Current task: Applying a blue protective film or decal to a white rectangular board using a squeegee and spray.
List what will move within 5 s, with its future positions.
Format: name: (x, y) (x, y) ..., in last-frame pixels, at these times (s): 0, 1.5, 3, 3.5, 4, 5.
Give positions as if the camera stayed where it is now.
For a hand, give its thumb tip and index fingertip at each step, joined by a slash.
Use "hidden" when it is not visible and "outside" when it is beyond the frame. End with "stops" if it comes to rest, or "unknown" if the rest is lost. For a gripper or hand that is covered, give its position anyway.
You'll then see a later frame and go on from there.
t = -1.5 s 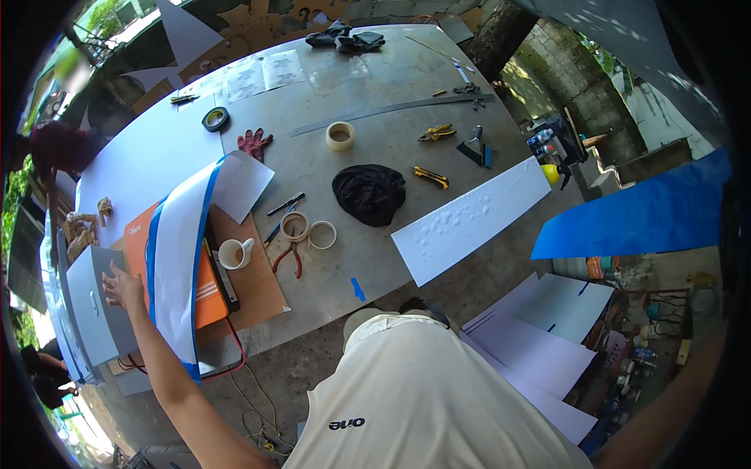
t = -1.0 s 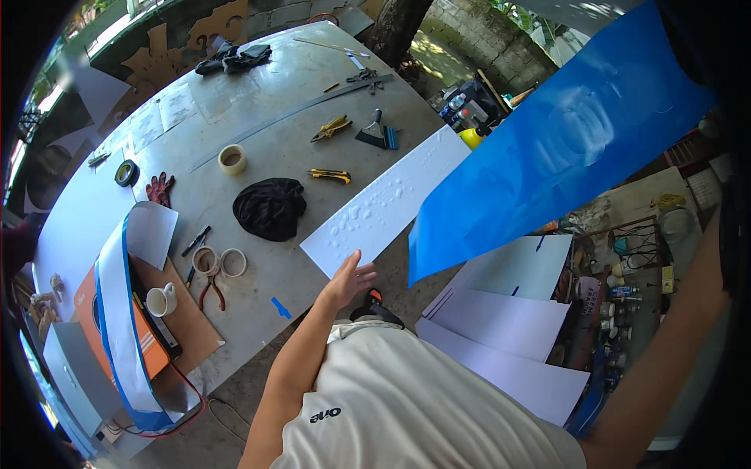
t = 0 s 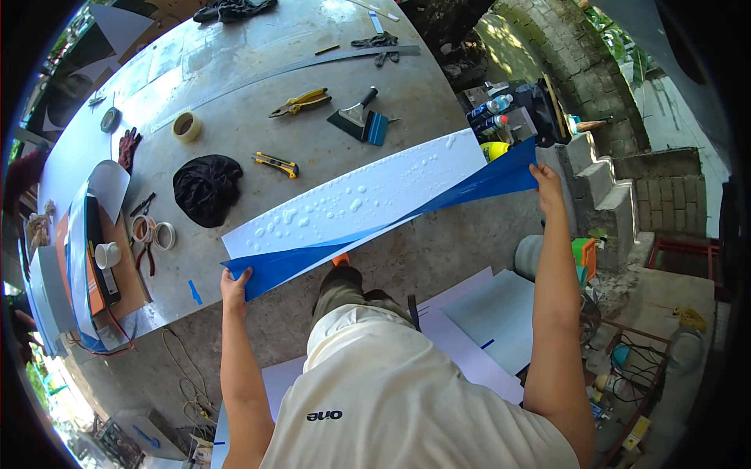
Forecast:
long blue vinyl film: (393, 223) (363, 215) (350, 205) stops
yellow pump spray bottle: (495, 151) (495, 151) (516, 192) (464, 224) (411, 252) (536, 188)
left hand: (251, 268)/(240, 263) (244, 270)/(226, 269) (412, 301)/(399, 304) (379, 328)/(369, 331) (371, 330)/(361, 333) (415, 232)/(391, 227)
right hand: (530, 166)/(528, 167) (481, 164)/(488, 160) (516, 157)/(520, 174) (448, 192)/(464, 203) (382, 225)/(407, 231) (526, 174)/(532, 188)

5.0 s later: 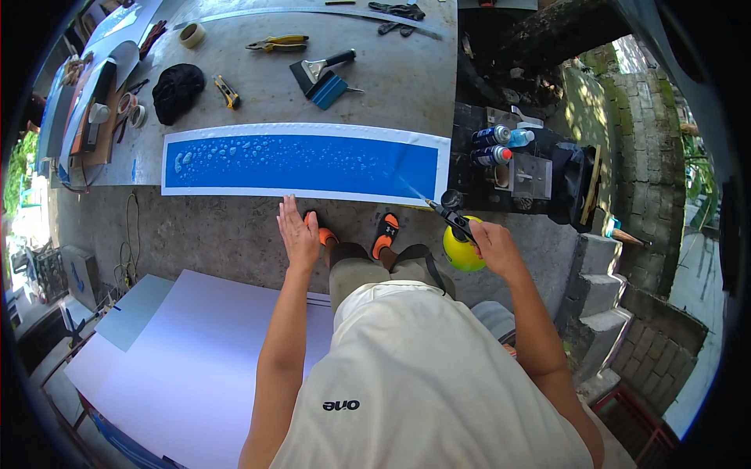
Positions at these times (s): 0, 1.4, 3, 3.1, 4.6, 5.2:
yellow pump spray bottle: (466, 244) (481, 188) stops
left hand: (312, 213)/(290, 196) (438, 181)/(431, 151) (338, 170)/(320, 142) (322, 167)/(303, 141) unknown
right hand: (471, 222)/(476, 244) (500, 205)/(500, 204) (454, 232)/(452, 233) (449, 231)/(447, 232) (419, 221)/(419, 221) (444, 206)/(445, 201)

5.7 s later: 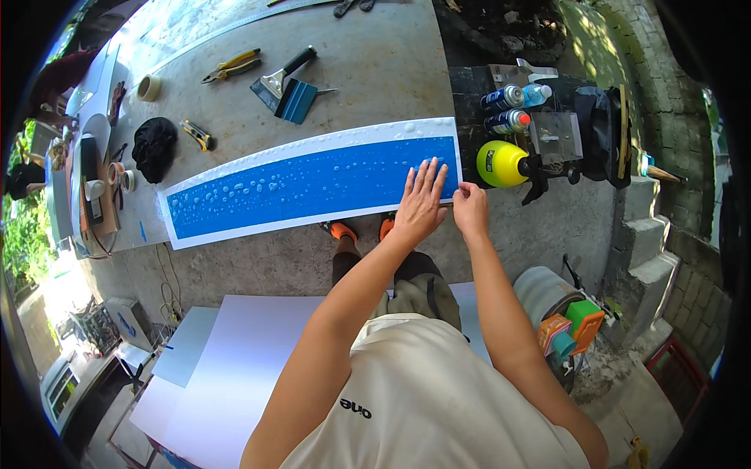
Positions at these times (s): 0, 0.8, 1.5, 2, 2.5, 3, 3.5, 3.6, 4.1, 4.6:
long blue vinyl film: (311, 184) (291, 174) (204, 32) (63, 122) (81, 125) (291, 165) (335, 186) (333, 187) (329, 186) (329, 194)
left hand: (444, 206)/(443, 166) (418, 183)/(412, 142) unknown
right hand: (457, 190)/(461, 185) (434, 173)/(438, 159) (307, 170)/(308, 171) (255, 174)/(264, 177) (312, 135)/(309, 133) (460, 150)/(462, 147) (485, 168)/(489, 167) (481, 165)/(485, 165) (476, 161)/(480, 161) (464, 165)/(468, 166)

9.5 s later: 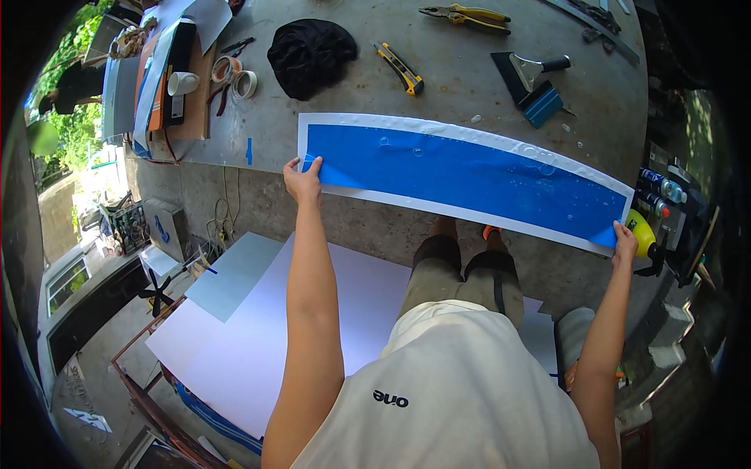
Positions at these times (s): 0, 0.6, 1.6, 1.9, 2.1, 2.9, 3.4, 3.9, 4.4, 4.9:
left hand: (321, 159)/(299, 159) (309, 157)/(290, 157) (317, 157)/(296, 160) (318, 158)/(297, 161) (318, 158)/(296, 160) (317, 158)/(295, 157) (360, 170)/(341, 151) (447, 205)/(450, 178) (470, 210)/(479, 181) (478, 211)/(485, 181)

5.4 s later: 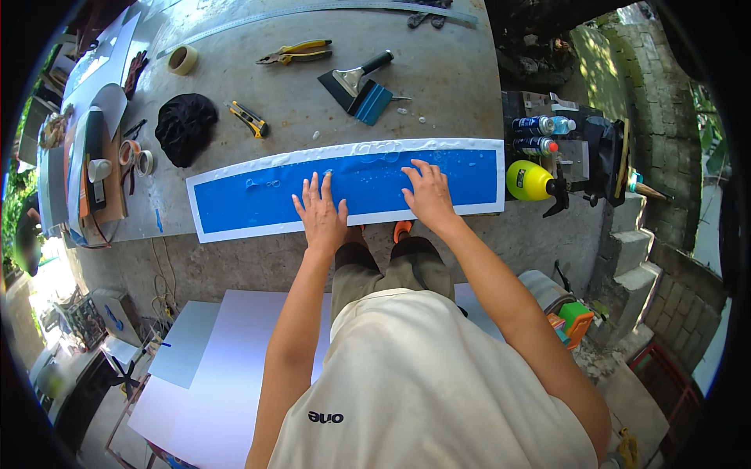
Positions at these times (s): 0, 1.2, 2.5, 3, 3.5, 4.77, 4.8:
metal squeegee with black handle: (350, 81) (357, 71) (391, 179) (356, 175) (417, 179) (449, 176) (457, 175)
left hand: (343, 204)/(328, 175) (374, 216)/(371, 179) (320, 264)/(308, 250) (325, 274)/(313, 262) (320, 274)/(309, 264) (319, 281)/(308, 271) (320, 280)/(309, 270)
right hand: (407, 188)/(406, 169) (378, 61)/(369, 58) (410, 187)/(399, 170) (372, 182)/(362, 165) (438, 188)/(427, 169) (461, 183)/(453, 167) (473, 183)/(465, 167)

